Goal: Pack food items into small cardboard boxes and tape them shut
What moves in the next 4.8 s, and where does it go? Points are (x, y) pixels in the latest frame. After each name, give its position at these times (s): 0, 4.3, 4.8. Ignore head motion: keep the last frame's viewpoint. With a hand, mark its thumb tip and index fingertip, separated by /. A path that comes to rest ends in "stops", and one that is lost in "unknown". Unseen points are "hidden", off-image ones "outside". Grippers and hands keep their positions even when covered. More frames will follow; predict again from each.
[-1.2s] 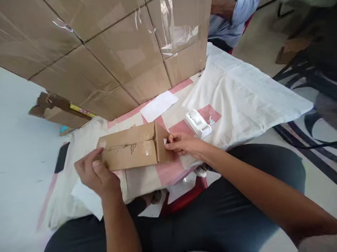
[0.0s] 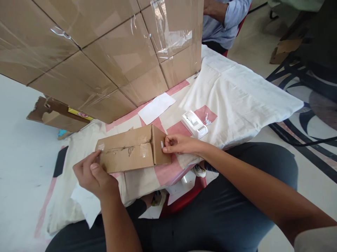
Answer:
cardboard box with white label: (133, 149) (217, 45) (217, 45)
cardboard box with torn flaps: (59, 116) (17, 162) (135, 150)
right hand: (160, 153)/(169, 148) (1, 206)/(18, 195) (124, 205)/(137, 198)

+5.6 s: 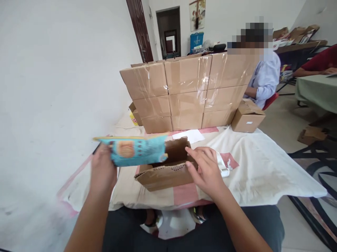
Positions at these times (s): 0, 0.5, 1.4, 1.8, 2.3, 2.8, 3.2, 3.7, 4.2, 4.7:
cardboard box with torn flaps: (167, 168) (164, 169) (164, 165) (161, 163) (163, 167) (164, 165) (159, 164) stops
blue snack packet: (135, 150) (164, 159) (164, 169) (164, 162) hidden hidden hidden hidden hidden hidden
left hand: (107, 142)/(115, 139) (160, 163)/(167, 154) (153, 174)/(156, 163) (129, 174)/(139, 149) (145, 165)/(147, 150) (158, 176)/(163, 162) (179, 175)/(181, 164) (223, 176)/(218, 152) stops
right hand: (188, 163)/(183, 151) (193, 155)/(187, 153) (193, 153)/(191, 155) (187, 166)/(185, 149) (181, 162)/(181, 144) (181, 159)/(177, 156) (224, 145)/(219, 148) (234, 148)/(226, 152) (234, 150)/(226, 149) (236, 154)/(232, 156)

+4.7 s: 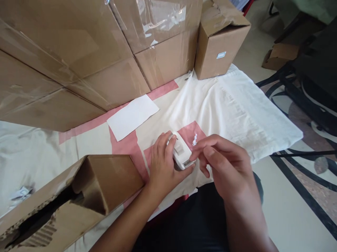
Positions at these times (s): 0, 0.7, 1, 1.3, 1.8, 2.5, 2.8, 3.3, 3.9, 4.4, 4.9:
white tape dispenser: (182, 150) (180, 150) (180, 150) (181, 150) (181, 152) (180, 151) (181, 152) (180, 153) (178, 152) (170, 165) (167, 170)
strip of clear tape: hidden hidden hidden (187, 161) (190, 167) (190, 166) (191, 168) (190, 171) (194, 154) (168, 168) hidden
left hand: (192, 162)/(176, 135) (190, 160)/(173, 134) (189, 159)/(173, 134) (193, 161)/(172, 135) (194, 164)/(172, 136) (195, 165)/(172, 136) (196, 165)/(173, 135) (192, 169)/(172, 136) (183, 161)/(173, 135) (174, 181)/(166, 154) unknown
right hand: (200, 145)/(194, 152) (181, 149)/(191, 162) (182, 149)/(194, 162) (189, 161)/(203, 176) (189, 167)/(204, 183) (188, 165)/(198, 179) (189, 166)/(197, 179) (188, 169)/(200, 184) (194, 149)/(197, 161) (168, 162)/(169, 159) unknown

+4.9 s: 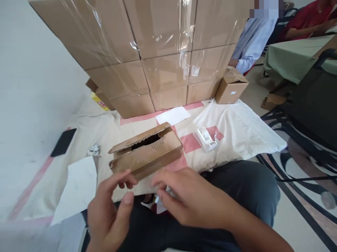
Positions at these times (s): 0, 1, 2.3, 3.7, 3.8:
strip of clear tape: (161, 189) (135, 199) (119, 153) (118, 152) (120, 149)
left hand: (133, 189)/(133, 174) (122, 206)/(126, 211) (115, 156)/(112, 160) (127, 153)/(123, 146) (127, 150)/(123, 145)
right hand: (162, 191)/(154, 189) (142, 197)/(134, 193) (129, 167)/(126, 150) stops

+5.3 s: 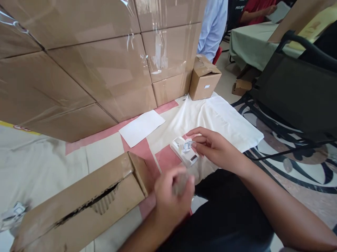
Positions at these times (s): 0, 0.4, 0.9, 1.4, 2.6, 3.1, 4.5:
crumpled strip of label stickers: (187, 146) (190, 162) (186, 168) (180, 163) (183, 163) (184, 165) (184, 168)
left hand: (190, 174)/(184, 167) (187, 164)/(190, 161) (177, 166)/(186, 165) (178, 168)/(176, 157) (178, 163)/(178, 158) (182, 167)/(182, 161) (182, 166)/(184, 176)
right hand: (190, 144)/(186, 139) (196, 162)/(187, 152) (187, 168)/(191, 176) (183, 166)/(187, 170) (184, 162)/(187, 169) (187, 166)/(183, 172) (188, 162)/(180, 165)

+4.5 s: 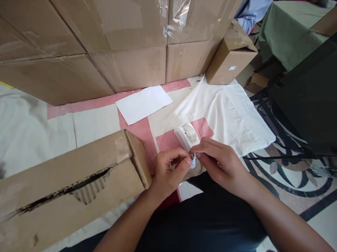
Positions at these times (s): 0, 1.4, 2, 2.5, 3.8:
crumpled strip of label stickers: (193, 160) (199, 147) (192, 151) stops
left hand: (190, 158)/(190, 169) (189, 157)/(191, 159) (186, 150)/(188, 158) stops
right hand: (199, 154)/(189, 157) (200, 157)/(200, 141) (197, 157)/(194, 142) (194, 154)/(192, 151) (197, 152)/(194, 158)

